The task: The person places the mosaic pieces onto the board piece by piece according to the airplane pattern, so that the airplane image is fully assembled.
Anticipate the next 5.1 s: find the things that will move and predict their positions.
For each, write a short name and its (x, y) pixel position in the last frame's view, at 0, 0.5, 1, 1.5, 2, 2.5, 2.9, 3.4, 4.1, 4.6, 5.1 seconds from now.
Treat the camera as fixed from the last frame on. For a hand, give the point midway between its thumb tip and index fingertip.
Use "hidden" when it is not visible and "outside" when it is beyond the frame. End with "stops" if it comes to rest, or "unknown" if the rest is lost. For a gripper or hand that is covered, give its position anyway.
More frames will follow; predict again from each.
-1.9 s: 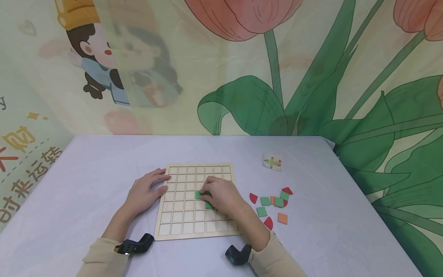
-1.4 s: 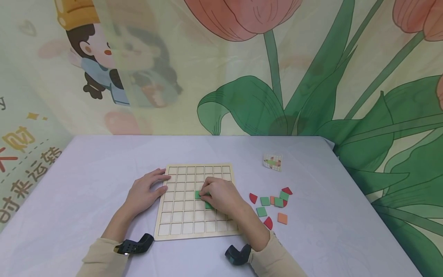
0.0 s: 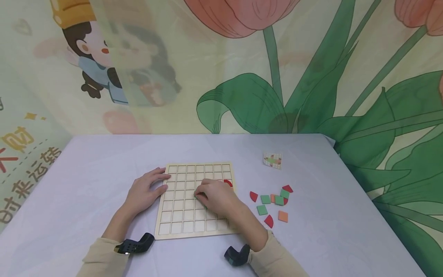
green square tile: (266, 199) (266, 199) (266, 199) (264, 198) (251, 182) (246, 183) (244, 181) (236, 176) (206, 181) (192, 190) (190, 192)
right hand: (195, 197) (200, 193) (245, 187) (258, 192) (249, 183) (243, 185) (240, 184) (234, 176) (207, 181) (193, 190) (190, 192)

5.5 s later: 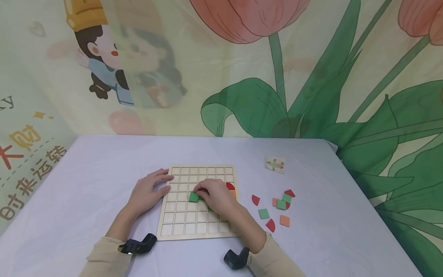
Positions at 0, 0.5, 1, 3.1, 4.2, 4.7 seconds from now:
right hand: (193, 194) (191, 193) (191, 193) (191, 199) (216, 182) (259, 181)

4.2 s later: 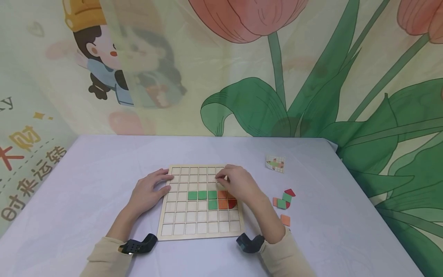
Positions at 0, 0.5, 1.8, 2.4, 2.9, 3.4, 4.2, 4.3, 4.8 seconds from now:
green square tile: (287, 198) (287, 198) (286, 198) (287, 198) (287, 198) (285, 195) (275, 187) (274, 185) (272, 182)
right hand: (216, 181) (259, 181) (280, 195) (278, 192) (277, 191) (279, 192) (273, 188) stops

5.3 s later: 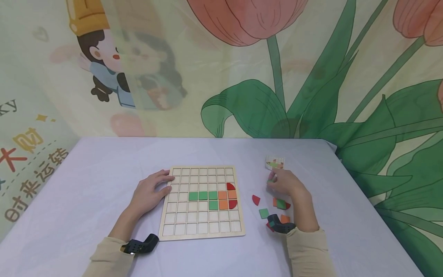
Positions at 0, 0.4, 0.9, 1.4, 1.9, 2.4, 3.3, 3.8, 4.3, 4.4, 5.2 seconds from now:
green square tile: (271, 181) (270, 180) (267, 177) (262, 178) (258, 178) (231, 186) (203, 204) stops
right hand: (269, 184) (267, 182) (262, 182) (256, 181) (251, 184) (229, 185) (203, 204) (202, 206) (202, 206) (202, 207) (228, 195)

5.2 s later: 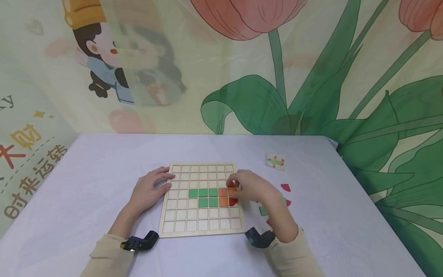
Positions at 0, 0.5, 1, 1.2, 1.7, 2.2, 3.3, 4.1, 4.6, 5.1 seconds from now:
green square tile: (263, 211) (265, 211) (262, 203) (260, 197) (261, 192) (260, 184) (249, 171) (218, 175) (200, 188) (194, 197)
red quarter-circle tile: (256, 197) (256, 197) (255, 193) (253, 187) (253, 185) stops
right hand: (228, 193) (254, 193) (254, 186) (254, 184) (256, 186) (256, 183) (246, 171) (217, 175) (199, 189) (193, 196)

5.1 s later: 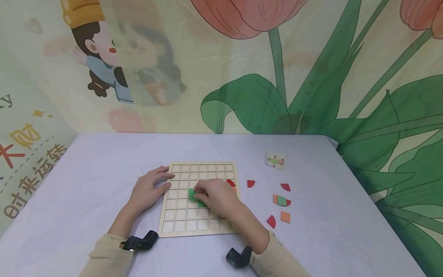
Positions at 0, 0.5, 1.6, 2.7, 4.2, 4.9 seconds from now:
right hand: (192, 196) (192, 199) (190, 201) (190, 201) (268, 187) (275, 195)

